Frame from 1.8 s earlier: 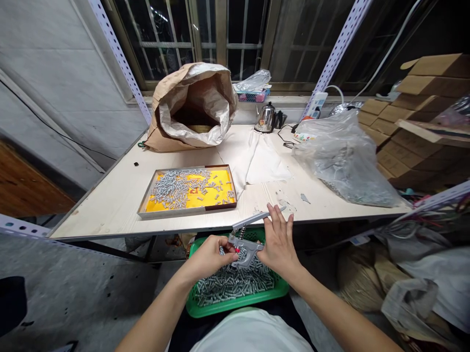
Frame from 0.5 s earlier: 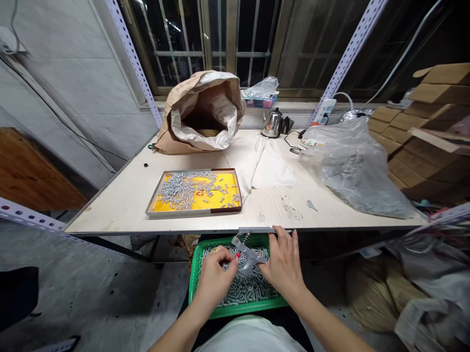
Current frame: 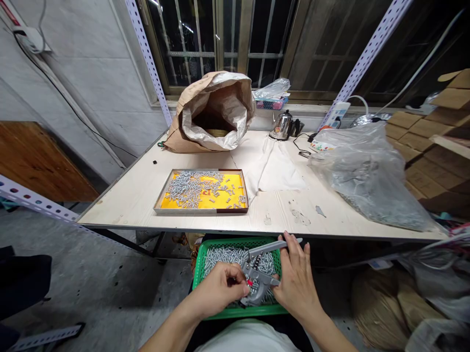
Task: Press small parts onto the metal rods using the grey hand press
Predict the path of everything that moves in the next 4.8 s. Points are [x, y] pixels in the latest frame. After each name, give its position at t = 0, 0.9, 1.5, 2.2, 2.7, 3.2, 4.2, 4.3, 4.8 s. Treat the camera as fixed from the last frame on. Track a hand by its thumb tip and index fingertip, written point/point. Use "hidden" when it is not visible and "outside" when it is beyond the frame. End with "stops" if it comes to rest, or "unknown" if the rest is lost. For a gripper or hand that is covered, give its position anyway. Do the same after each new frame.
grey hand press: [262, 279] [270, 274] [260, 248] [256, 257] [256, 258] [258, 246] [273, 271] [273, 267] [267, 260]
left hand: [254, 291]/[245, 296] [185, 205]/[181, 206] [240, 248]/[236, 248] [247, 270]/[242, 270] [249, 274]/[242, 274] [236, 236]/[240, 254] [207, 227]/[207, 224] [187, 209]/[191, 209] [203, 208]/[204, 207]
right hand: [280, 272]/[276, 242] [291, 268]/[286, 245] [280, 247]/[275, 222] [274, 254]/[268, 229] [271, 249]/[267, 234] [271, 248]/[271, 248] [287, 263]/[286, 244] [288, 263]/[287, 244] [282, 254]/[281, 237]

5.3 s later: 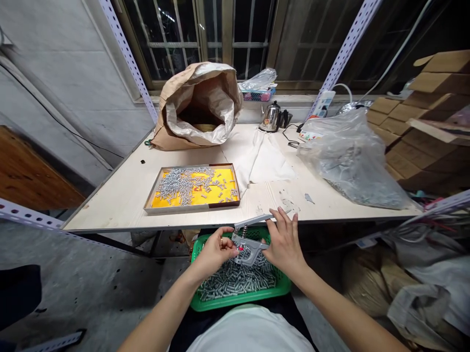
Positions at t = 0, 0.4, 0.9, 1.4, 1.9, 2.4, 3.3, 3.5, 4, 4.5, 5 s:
grey hand press: [253, 245] [254, 246] [252, 248] [252, 251] [251, 245] [247, 245] [263, 254] [261, 252] [252, 242] [252, 248] [251, 237]
left hand: [242, 251]/[235, 233] [242, 254]/[236, 227] [241, 256]/[235, 225] [239, 261]/[237, 227] [236, 246]/[229, 228] [239, 257]/[236, 264] [178, 200]/[179, 200] [179, 199]/[180, 198] [241, 247]/[238, 251] [241, 258]/[241, 259] [231, 232]/[235, 244]
right hand: [268, 238]/[264, 224] [270, 244]/[267, 222] [268, 248]/[265, 225] [267, 250]/[265, 226] [264, 242]/[262, 230] [257, 237]/[261, 231] [279, 249]/[276, 232] [278, 247]/[274, 230] [269, 237]/[264, 220] [268, 245]/[263, 223] [263, 237]/[261, 232]

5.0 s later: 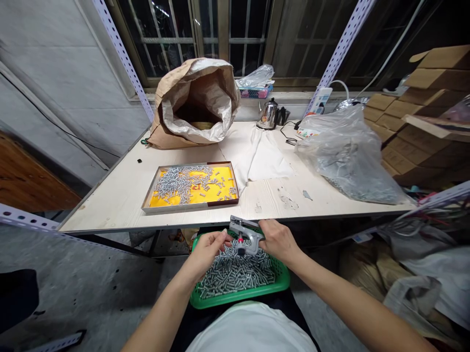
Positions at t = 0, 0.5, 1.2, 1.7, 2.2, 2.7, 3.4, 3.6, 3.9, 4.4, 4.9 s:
grey hand press: [250, 235] [247, 243] [262, 251] [263, 247] [259, 245] [254, 237] [250, 246] [250, 246] [248, 237] [244, 242] [262, 253]
left hand: [230, 230]/[234, 242] [240, 252]/[235, 259] [219, 247]/[219, 249] [175, 203]/[175, 203] unknown
right hand: [262, 234]/[260, 230] [256, 232]/[260, 224] [281, 245]/[278, 220] [280, 240]/[278, 220] [278, 239]/[274, 220] [273, 234]/[268, 213] [269, 243]/[263, 220] [267, 240]/[261, 222] [261, 233]/[261, 227] [254, 231]/[257, 225] [279, 247]/[274, 229]

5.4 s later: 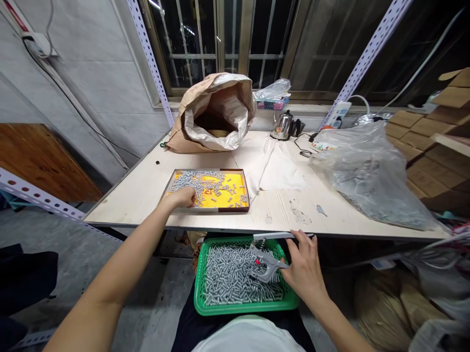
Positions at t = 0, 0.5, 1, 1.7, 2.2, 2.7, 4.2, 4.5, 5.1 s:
grey hand press: [269, 261] [261, 247] [261, 251] [259, 253] [258, 247] [253, 253] [263, 243] stops
left hand: [191, 204]/[193, 204] [238, 238]/[234, 230] [248, 254]/[241, 228] [247, 260]/[242, 225] [238, 239]/[233, 227] [245, 259]/[240, 266] [224, 216]/[222, 215] [237, 250]/[239, 246] [247, 256]/[242, 252]
right hand: [288, 258]/[284, 239] [282, 246]/[277, 225] [279, 250]/[274, 226] [277, 254]/[275, 228] [272, 247]/[271, 243] [264, 242]/[268, 234] [276, 237]/[279, 223] stops

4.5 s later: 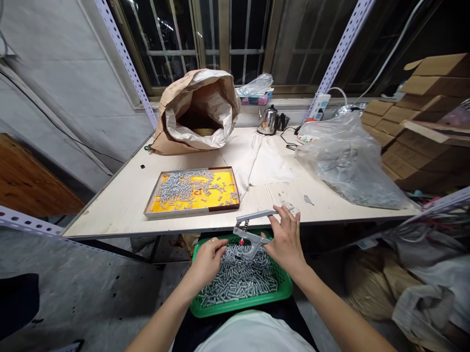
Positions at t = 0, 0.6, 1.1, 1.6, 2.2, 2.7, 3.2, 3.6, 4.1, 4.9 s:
grey hand press: [253, 240] [255, 238] [256, 236] [258, 236] [250, 244] [249, 248] [248, 245] [244, 237] [247, 250] [269, 257]
left hand: [229, 247]/[232, 243] [239, 253]/[235, 249] [240, 301]/[247, 308] [213, 343]/outside [242, 254]/[235, 254] [242, 261]/[236, 261] [237, 248]/[237, 246] [231, 239]/[237, 249] [235, 259]/[234, 267] [194, 201]/[197, 202]
right hand: [265, 231]/[266, 216] [268, 231]/[269, 216] [268, 230]/[270, 214] [267, 229]/[271, 215] [268, 239]/[261, 218] [264, 240]/[261, 222] [261, 235]/[260, 222] [257, 232]/[258, 228] [264, 242]/[262, 223] [288, 251]/[286, 231]

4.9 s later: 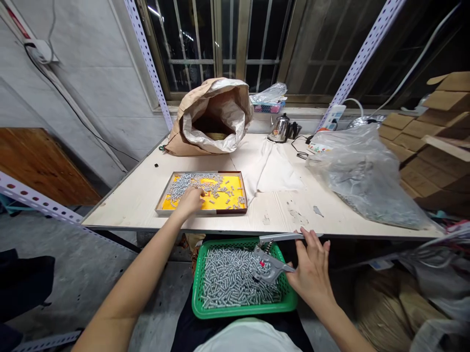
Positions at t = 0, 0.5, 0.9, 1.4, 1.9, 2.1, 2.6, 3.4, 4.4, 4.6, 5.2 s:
grey hand press: [274, 264] [263, 245] [258, 246] [255, 253] [253, 250] [253, 243] [248, 257] [268, 264] [258, 253] [258, 254] [258, 260]
left hand: [203, 201]/[205, 202] [236, 230]/[233, 230] [249, 249]/[244, 251] [245, 262]/[241, 262] [246, 256]/[241, 261] [234, 234]/[237, 245] [245, 266]/[238, 272] [202, 214]/[205, 214] [248, 262]/[240, 259] [248, 265]/[240, 261] [247, 274]/[242, 268]
right hand: [294, 260]/[293, 239] [280, 243]/[281, 219] [274, 246]/[272, 221] [272, 253]/[269, 225] [267, 241]/[267, 230] [264, 243]/[266, 238] [259, 247]/[263, 240] [286, 265]/[285, 242] [276, 252]/[273, 229] [277, 255]/[272, 231] [277, 259]/[271, 235]

